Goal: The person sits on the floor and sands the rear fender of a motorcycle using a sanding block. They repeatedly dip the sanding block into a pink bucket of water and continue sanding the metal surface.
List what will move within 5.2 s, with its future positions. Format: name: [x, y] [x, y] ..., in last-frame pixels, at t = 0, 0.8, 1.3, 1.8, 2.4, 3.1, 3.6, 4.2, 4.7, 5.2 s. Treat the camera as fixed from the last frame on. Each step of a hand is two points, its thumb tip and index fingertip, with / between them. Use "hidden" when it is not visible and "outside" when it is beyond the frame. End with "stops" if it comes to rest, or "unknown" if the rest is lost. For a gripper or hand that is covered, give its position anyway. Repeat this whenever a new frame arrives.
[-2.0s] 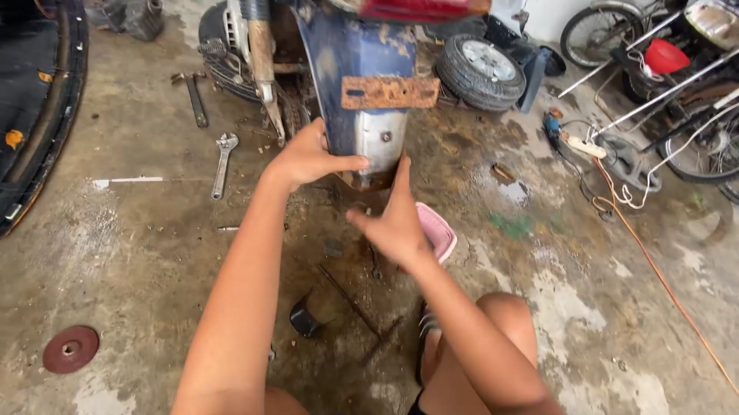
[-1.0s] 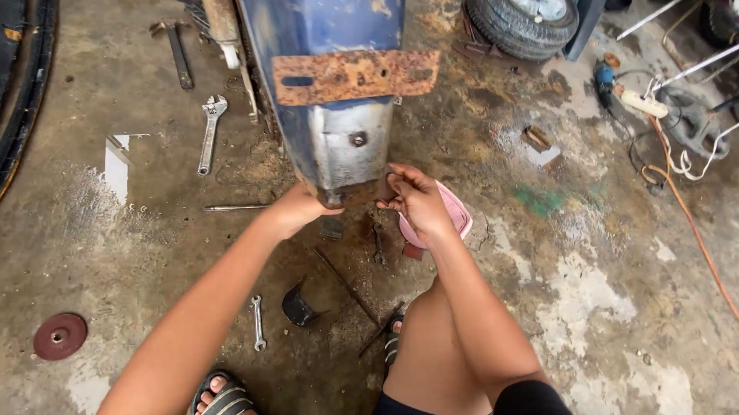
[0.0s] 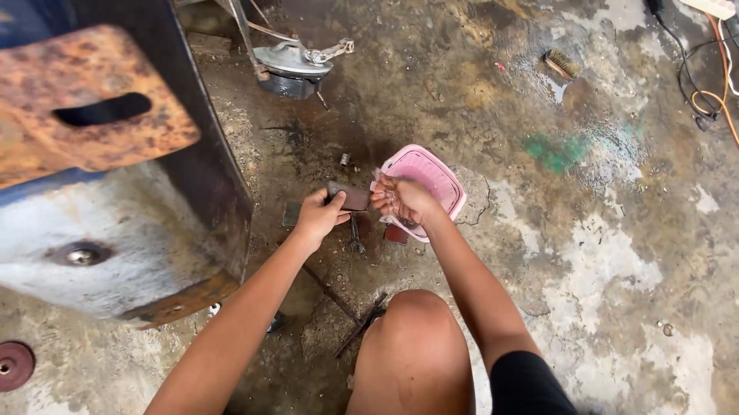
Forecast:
reddish-brown sanding block: [350, 197] [403, 187] [394, 182] [190, 235] [169, 234] [140, 233] [110, 203] [192, 276] [255, 231] [203, 260]
left hand: [343, 192]/[345, 193] [313, 201]/[299, 187] [122, 254]/[122, 242] [21, 296]/[36, 225] [64, 319]/outside [38, 320]/outside outside outside [36, 309]/outside outside
right hand: [382, 175]/[376, 190] [397, 180]/[400, 177] [397, 184]/[398, 183] [186, 322]/[168, 169] outside/[79, 129] outside/[169, 199] [102, 363]/[137, 204] [171, 378]/[191, 303] [250, 308]/[239, 262] [230, 316]/[165, 305]

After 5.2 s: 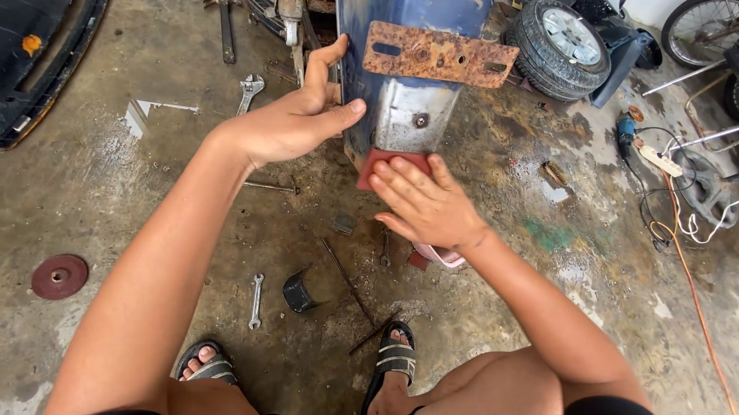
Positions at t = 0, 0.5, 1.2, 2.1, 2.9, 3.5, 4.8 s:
reddish-brown sanding block: [390, 168] [361, 158] [412, 177] [403, 167] [407, 173] [366, 164] [365, 171]
left hand: [360, 106]/[348, 38] [356, 86]/[338, 37] [363, 119]/[334, 37] [364, 114]/[331, 40] stops
right hand: [373, 218]/[373, 181] [345, 211]/[336, 169] [410, 217]/[403, 189] [394, 229]/[393, 179] [402, 224]/[393, 188] [357, 218]/[343, 179] [351, 231]/[343, 185]

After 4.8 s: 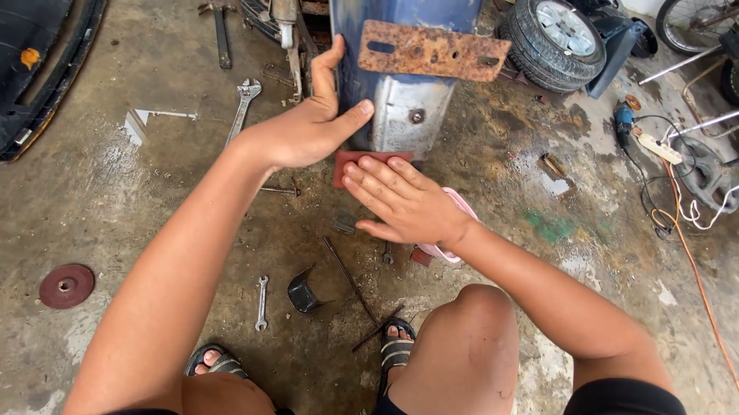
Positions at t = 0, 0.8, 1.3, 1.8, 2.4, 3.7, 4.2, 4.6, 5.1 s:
reddish-brown sanding block: [367, 166] [372, 163] [393, 167] [375, 170] [374, 170] [373, 157] [369, 158] [371, 164] [389, 175]
right hand: [355, 226]/[346, 180] [358, 236]/[348, 177] [382, 228]/[376, 177] [370, 234]/[353, 182] [374, 228]/[356, 185] [359, 230]/[357, 170] [360, 225]/[353, 170] [360, 229]/[349, 173] [385, 228]/[370, 190]

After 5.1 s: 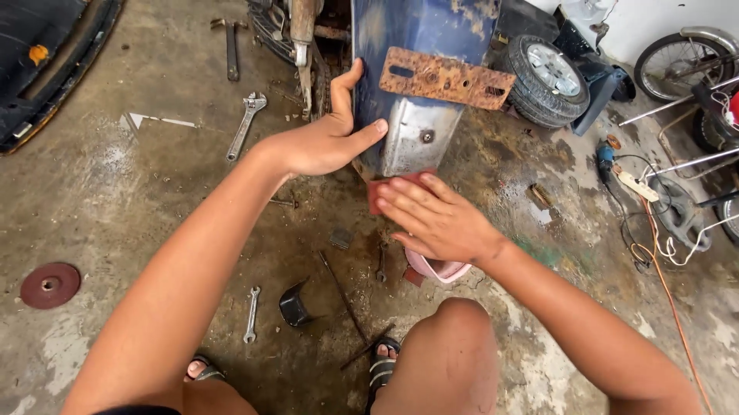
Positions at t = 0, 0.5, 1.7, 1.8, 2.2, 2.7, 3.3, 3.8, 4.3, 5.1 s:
reddish-brown sanding block: [396, 190] [414, 188] [422, 186] [422, 189] [422, 184] [429, 180] [441, 189] [414, 184] [405, 184] [417, 186]
left hand: [381, 129]/[351, 62] [381, 128]/[351, 60] [384, 126]/[356, 62] [387, 127]/[356, 63] [384, 126]/[353, 61] [381, 129]/[355, 60] [372, 154]/[349, 72] [374, 138]/[351, 48] stops
right hand: [388, 241]/[379, 203] [403, 225]/[402, 196] [410, 217]/[403, 191] [408, 214]/[404, 192] [401, 214]/[400, 194] [397, 207]/[400, 185] [465, 203]/[443, 179] [457, 157]/[433, 179] [455, 167]/[429, 192] [467, 171]/[438, 194]

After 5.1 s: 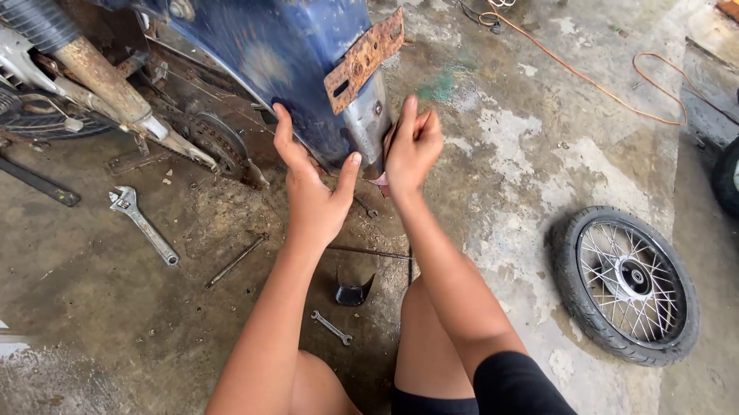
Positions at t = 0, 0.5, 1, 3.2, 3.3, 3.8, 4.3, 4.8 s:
reddish-brown sanding block: [389, 142] [393, 131] [394, 133] [392, 146] [391, 129] [383, 146] [380, 153] [396, 141]
left hand: [351, 149]/[271, 100] [353, 149]/[274, 98] [360, 158]/[274, 101] [492, 310]/[468, 311] [451, 278]/[430, 281] [341, 151]/[308, 130] [349, 163]/[326, 156] [344, 169]/[322, 156]
right hand: [415, 100]/[408, 133] [418, 94]/[408, 128] [421, 93]/[411, 123] [418, 90]/[410, 119] [421, 87]/[416, 117] [410, 100]/[407, 131] [405, 113]/[399, 147] [430, 104]/[414, 133]

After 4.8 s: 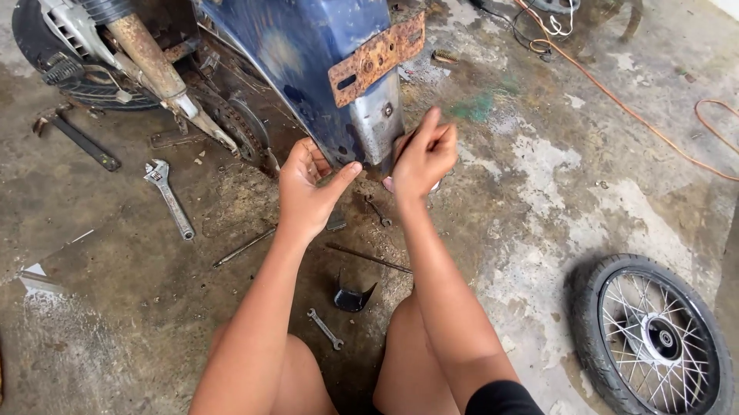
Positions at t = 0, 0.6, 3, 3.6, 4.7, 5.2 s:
reddish-brown sanding block: [401, 148] [384, 160] [401, 148] [399, 145] [408, 134] [395, 149]
right hand: [440, 114]/[421, 141] [427, 117]/[414, 147] [432, 109]/[424, 140] [432, 111]/[425, 142] [431, 106]/[420, 139] [421, 110]/[412, 145]

